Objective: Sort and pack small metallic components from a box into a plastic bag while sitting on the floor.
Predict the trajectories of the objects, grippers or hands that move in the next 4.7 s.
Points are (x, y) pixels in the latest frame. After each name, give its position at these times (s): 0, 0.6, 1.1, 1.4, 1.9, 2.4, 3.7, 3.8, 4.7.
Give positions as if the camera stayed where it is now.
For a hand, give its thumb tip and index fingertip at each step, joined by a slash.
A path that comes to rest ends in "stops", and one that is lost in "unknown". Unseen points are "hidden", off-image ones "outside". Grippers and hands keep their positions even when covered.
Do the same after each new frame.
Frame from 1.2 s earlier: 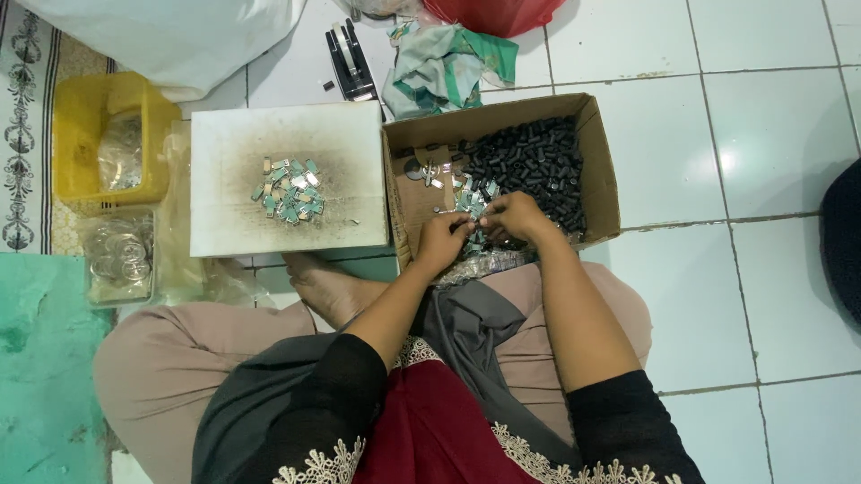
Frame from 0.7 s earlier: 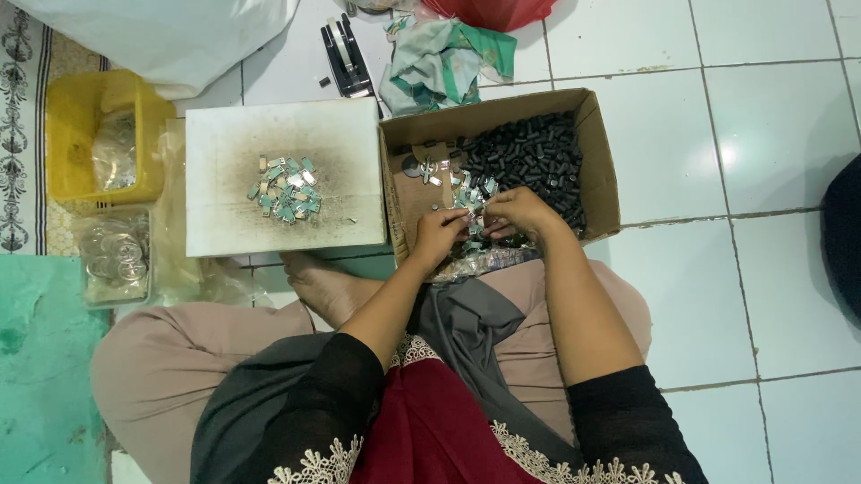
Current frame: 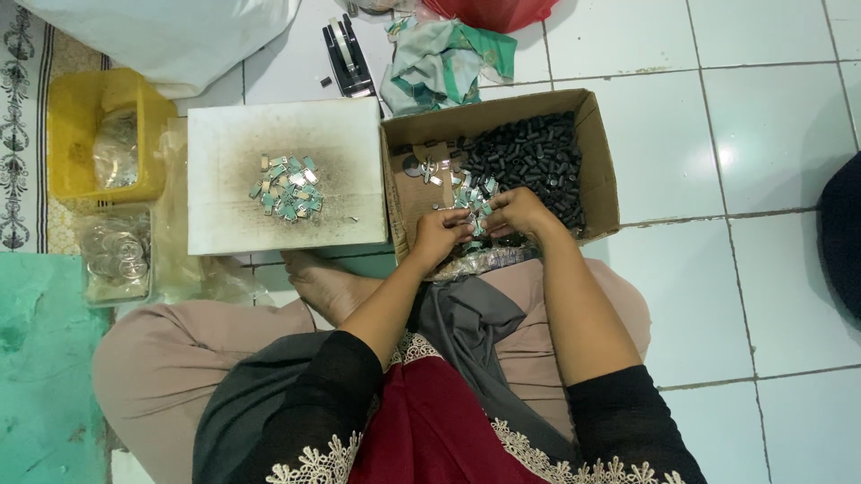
handful of small silver and teal metal pieces: (478, 219) (477, 222) (418, 207) (308, 189) (287, 189) stops
handful of small silver and teal metal pieces: hidden hidden hidden (473, 224) (473, 224) (473, 224) (460, 234) (458, 237) (467, 238)
left hand: (473, 227)/(469, 208) (474, 226)/(471, 206) (409, 210)/(399, 181) (295, 195)/(278, 168) (232, 188)/(226, 170) (367, 192)/(369, 176) (445, 231)/(436, 215) (444, 232)/(436, 215) (462, 253)/(456, 239)
right hand: (481, 226)/(482, 213) (481, 214)/(483, 211) (413, 197)/(417, 194) (306, 180)/(313, 177) (312, 181)/(306, 166) (493, 209)/(490, 196) (475, 221)/(467, 217) (468, 236)/(459, 233) (476, 245)/(479, 229)

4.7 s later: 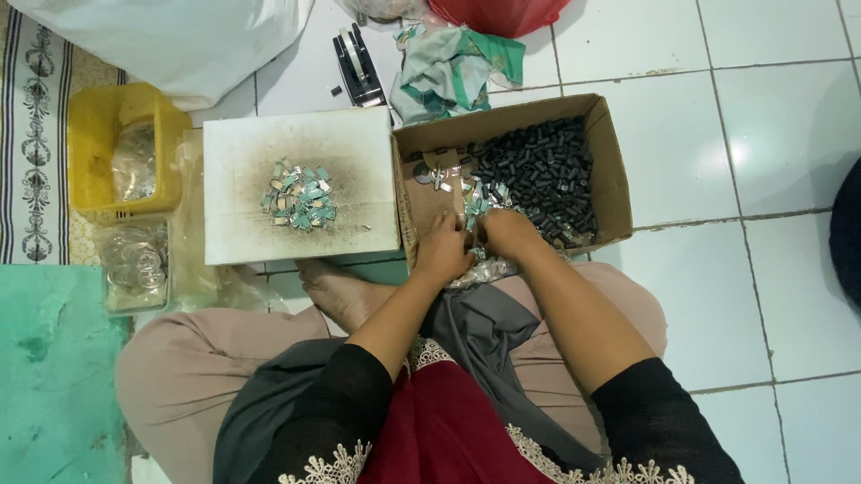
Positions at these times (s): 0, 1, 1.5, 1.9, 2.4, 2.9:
left hand: (473, 257)/(466, 243) (474, 243)/(476, 242) (476, 239)/(477, 231) (478, 236)/(479, 230) (476, 230)/(481, 221) (483, 230)/(481, 224)
right hand: (486, 248)/(489, 233) (501, 240)/(500, 235) (496, 236)/(492, 224) (490, 240)/(484, 222) (491, 227)/(488, 213) (492, 226)/(485, 220)

